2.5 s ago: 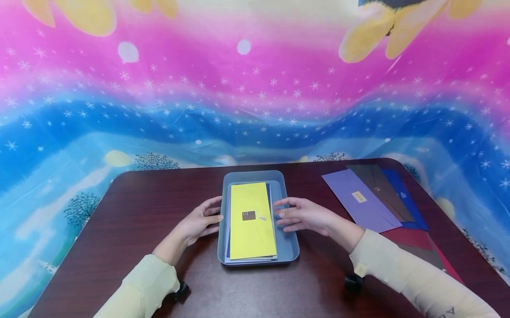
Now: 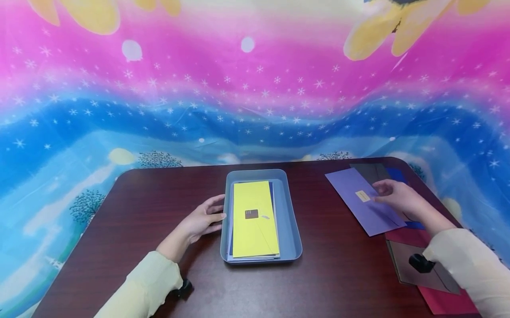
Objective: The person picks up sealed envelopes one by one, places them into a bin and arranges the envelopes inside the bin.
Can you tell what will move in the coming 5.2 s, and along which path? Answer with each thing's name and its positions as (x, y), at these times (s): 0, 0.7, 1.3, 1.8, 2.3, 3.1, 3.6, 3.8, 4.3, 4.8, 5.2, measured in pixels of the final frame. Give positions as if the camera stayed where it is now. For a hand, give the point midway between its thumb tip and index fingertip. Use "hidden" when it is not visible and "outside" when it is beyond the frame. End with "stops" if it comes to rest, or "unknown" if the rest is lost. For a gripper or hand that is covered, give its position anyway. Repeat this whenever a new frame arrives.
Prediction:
lavender envelope: (363, 200) (363, 200) (362, 199) (362, 198) (358, 199) (352, 199) (344, 190) (339, 185) (318, 185) (295, 185) (278, 191)
right hand: (376, 194) (382, 206) (382, 207) (381, 206) (377, 200) (372, 191) (366, 182) (362, 178) (342, 181) (316, 182) (300, 187)

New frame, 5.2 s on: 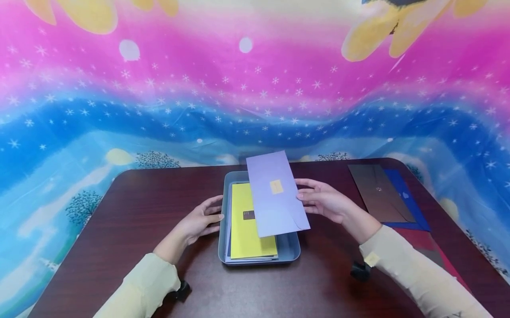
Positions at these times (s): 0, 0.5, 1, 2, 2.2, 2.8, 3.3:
lavender envelope: (276, 192) (264, 199) (258, 212) (257, 219) stops
right hand: (298, 188) (284, 196) (277, 205) (286, 211) (289, 207) (301, 197) (331, 175)

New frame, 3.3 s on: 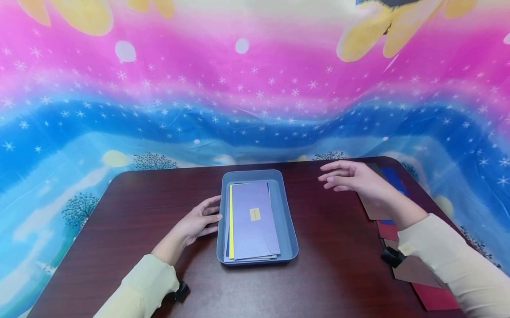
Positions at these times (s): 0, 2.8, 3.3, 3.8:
gold envelope: (375, 208) (370, 193) stops
right hand: (328, 174) (389, 197) (389, 201) (388, 190)

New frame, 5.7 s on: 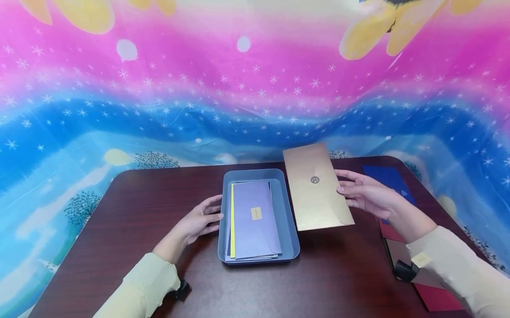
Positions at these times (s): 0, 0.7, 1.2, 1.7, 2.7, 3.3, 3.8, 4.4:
gold envelope: (316, 185) (278, 196) (268, 205) (263, 208) (253, 218) (249, 220) stops
right hand: (339, 180) (300, 192) (287, 200) (281, 200) (277, 209) (289, 207) (292, 198) (313, 187)

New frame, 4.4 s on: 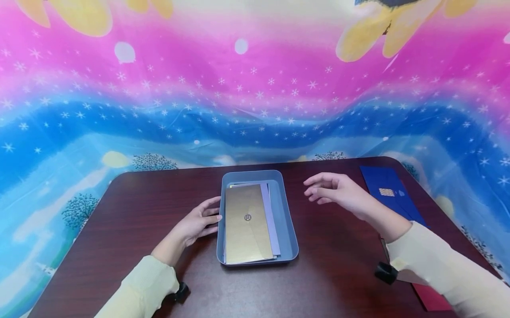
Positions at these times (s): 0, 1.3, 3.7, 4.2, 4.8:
right hand: (311, 188) (393, 172) unknown

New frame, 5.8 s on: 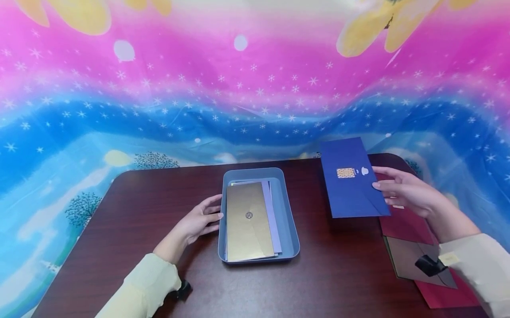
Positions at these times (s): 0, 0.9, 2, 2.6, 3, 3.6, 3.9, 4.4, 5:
dark blue envelope: (352, 177) (305, 187) (266, 207) (258, 214) (255, 218) (248, 220) stops
right hand: (375, 176) (326, 186) (286, 205) (278, 211) (279, 214) (282, 213) (283, 208) (297, 203) (342, 181)

